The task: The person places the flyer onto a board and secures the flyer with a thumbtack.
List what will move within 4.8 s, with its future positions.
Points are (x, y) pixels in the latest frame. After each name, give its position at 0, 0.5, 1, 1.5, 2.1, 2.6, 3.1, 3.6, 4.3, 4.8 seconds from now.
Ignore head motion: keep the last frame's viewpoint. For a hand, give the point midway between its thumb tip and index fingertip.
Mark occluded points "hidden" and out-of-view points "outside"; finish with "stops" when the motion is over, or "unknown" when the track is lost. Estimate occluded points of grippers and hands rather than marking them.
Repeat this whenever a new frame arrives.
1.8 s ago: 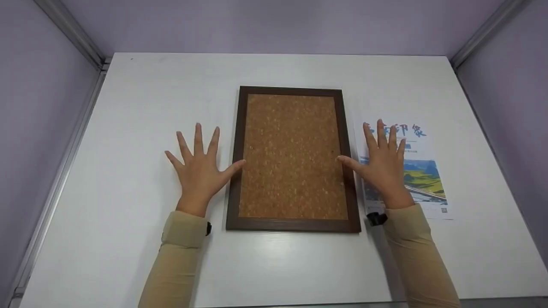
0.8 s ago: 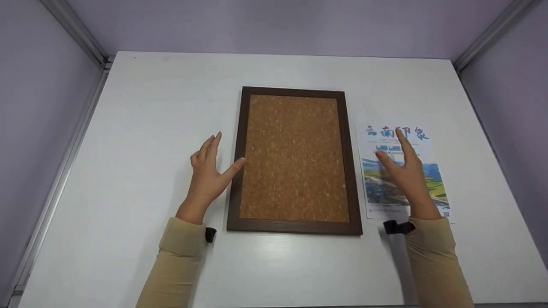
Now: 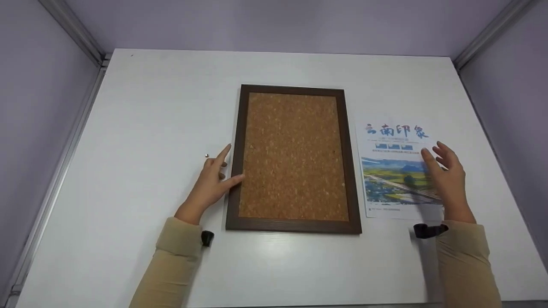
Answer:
colorful landscape flyer: (403, 166) (403, 166) (403, 166) (397, 167) (400, 164) (406, 154) (409, 145) (409, 144) (410, 140) (413, 145)
left hand: (239, 159) (240, 166) (239, 168) (240, 169) (240, 170) (240, 169) (251, 166) (267, 165) (290, 162) (306, 166)
right hand: (431, 146) (433, 153) (433, 163) (427, 166) (428, 162) (440, 156) (439, 159) stops

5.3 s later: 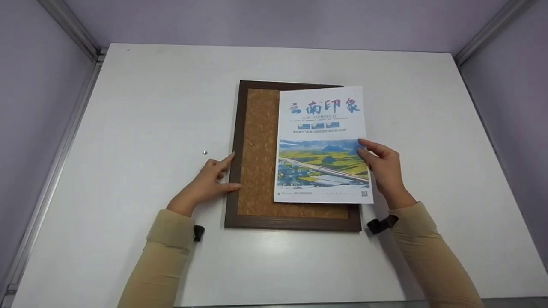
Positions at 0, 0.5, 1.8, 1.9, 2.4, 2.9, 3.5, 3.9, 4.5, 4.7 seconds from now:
small silver thumbtack: (205, 152) (205, 152) (205, 152) (205, 152) (205, 152) (205, 152) (205, 152) (205, 152) (233, 147) (233, 147)
left hand: (239, 167) (250, 163) (266, 162) (266, 159) (266, 162) (266, 161) (246, 153) (234, 148) stops
right hand: (358, 144) (358, 142) (354, 148) (354, 148) (354, 148) (354, 149) (367, 139) (374, 138) stops

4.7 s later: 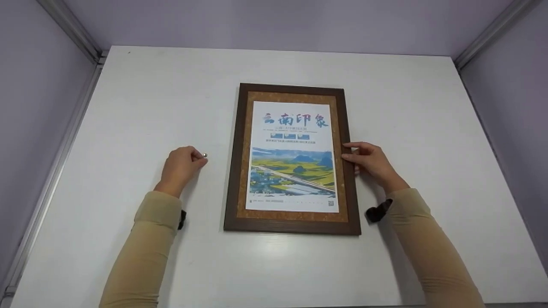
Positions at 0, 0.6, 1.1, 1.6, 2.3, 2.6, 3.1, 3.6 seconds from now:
left hand: (205, 160) (207, 155) (205, 158) (214, 153) (246, 132) (255, 131) (265, 129) (274, 121)

